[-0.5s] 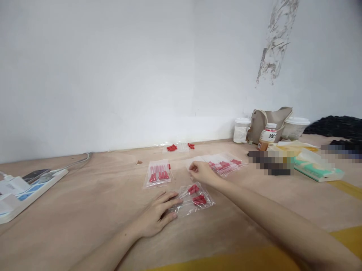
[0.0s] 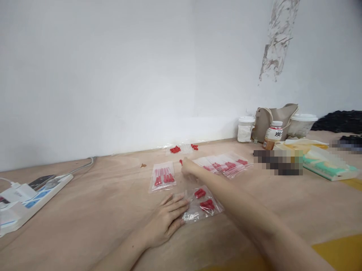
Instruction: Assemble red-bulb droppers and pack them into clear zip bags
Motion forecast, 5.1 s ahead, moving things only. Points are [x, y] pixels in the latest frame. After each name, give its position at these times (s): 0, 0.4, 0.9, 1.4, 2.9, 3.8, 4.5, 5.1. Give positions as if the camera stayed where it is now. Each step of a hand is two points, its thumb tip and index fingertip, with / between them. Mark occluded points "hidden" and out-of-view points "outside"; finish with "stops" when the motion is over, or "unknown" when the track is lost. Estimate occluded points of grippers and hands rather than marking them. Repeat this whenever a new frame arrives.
clear zip bag of red-bulb droppers: [200, 205] [201, 204] [200, 203] [201, 203] [204, 200] [187, 172] [185, 171] [184, 171]
red-bulb dropper: hidden [227, 176] [220, 183] [212, 196] hidden hidden hidden hidden
clear zip bag of red-bulb droppers: [163, 176] [163, 176] [163, 176] [163, 176] [163, 176] [164, 174] [150, 177] [151, 178]
left hand: [184, 221]/[193, 208] [184, 219]/[193, 207] [185, 218]/[192, 209] [184, 219]/[193, 209] [184, 207]/[186, 189] [170, 183]/[172, 175] [155, 187]/[161, 176] [178, 181]/[181, 176]

